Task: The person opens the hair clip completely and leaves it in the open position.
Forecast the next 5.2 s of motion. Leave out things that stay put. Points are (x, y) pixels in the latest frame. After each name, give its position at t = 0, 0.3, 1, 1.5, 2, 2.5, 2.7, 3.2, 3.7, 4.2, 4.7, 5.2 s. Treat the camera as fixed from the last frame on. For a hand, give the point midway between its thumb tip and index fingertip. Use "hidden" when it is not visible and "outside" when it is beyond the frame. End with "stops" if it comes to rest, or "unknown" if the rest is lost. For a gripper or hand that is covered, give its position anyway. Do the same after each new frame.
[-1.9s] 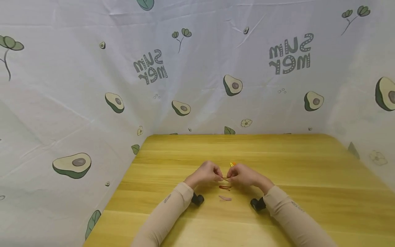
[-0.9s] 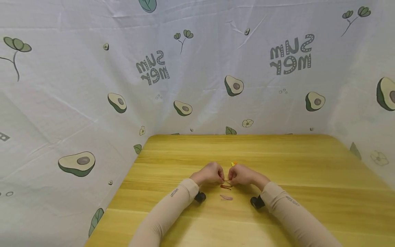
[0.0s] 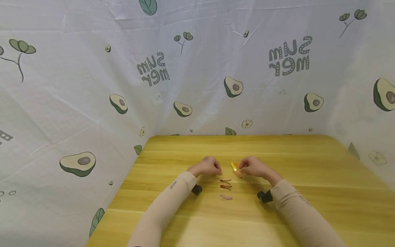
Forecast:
left hand: (229, 176) (234, 171) (241, 173) (241, 173) (240, 173) (240, 174) (239, 173) (241, 172) (243, 175) stops

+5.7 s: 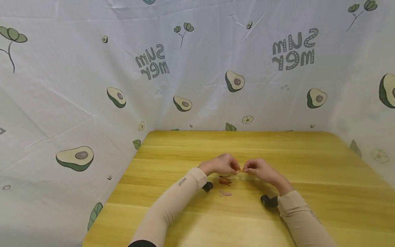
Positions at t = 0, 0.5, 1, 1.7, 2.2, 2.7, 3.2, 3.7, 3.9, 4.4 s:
left hand: (246, 174) (247, 177) (248, 178) (242, 179) (243, 181) (241, 178) (237, 162) (237, 159) (238, 160) (239, 163)
right hand: (252, 173) (253, 175) (253, 176) (253, 179) (253, 181) (253, 181) (250, 170) (244, 165) stops

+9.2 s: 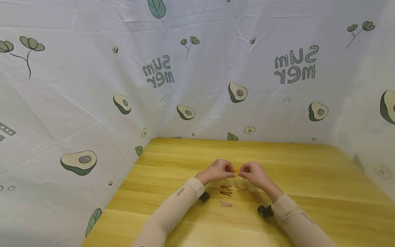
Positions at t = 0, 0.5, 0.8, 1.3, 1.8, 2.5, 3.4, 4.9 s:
yellow hair clip: (237, 174) (239, 177) (239, 181) (241, 189) (242, 192) (243, 194) stops
left hand: (243, 177) (244, 181) (244, 184) (246, 192) (247, 198) (247, 199) (247, 201) (241, 168)
right hand: (247, 176) (250, 180) (250, 183) (253, 192) (255, 196) (255, 198) (256, 200) (251, 177)

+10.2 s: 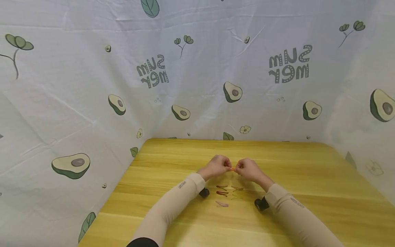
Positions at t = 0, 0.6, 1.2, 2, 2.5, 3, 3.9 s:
orange hair clip: (233, 169) (233, 169) (233, 172) (232, 179) (235, 188) (238, 199) (239, 203)
left hand: (239, 171) (239, 171) (239, 173) (237, 181) (239, 191) (241, 201) (242, 206)
right hand: (244, 172) (243, 172) (243, 174) (242, 182) (246, 192) (249, 203) (251, 208)

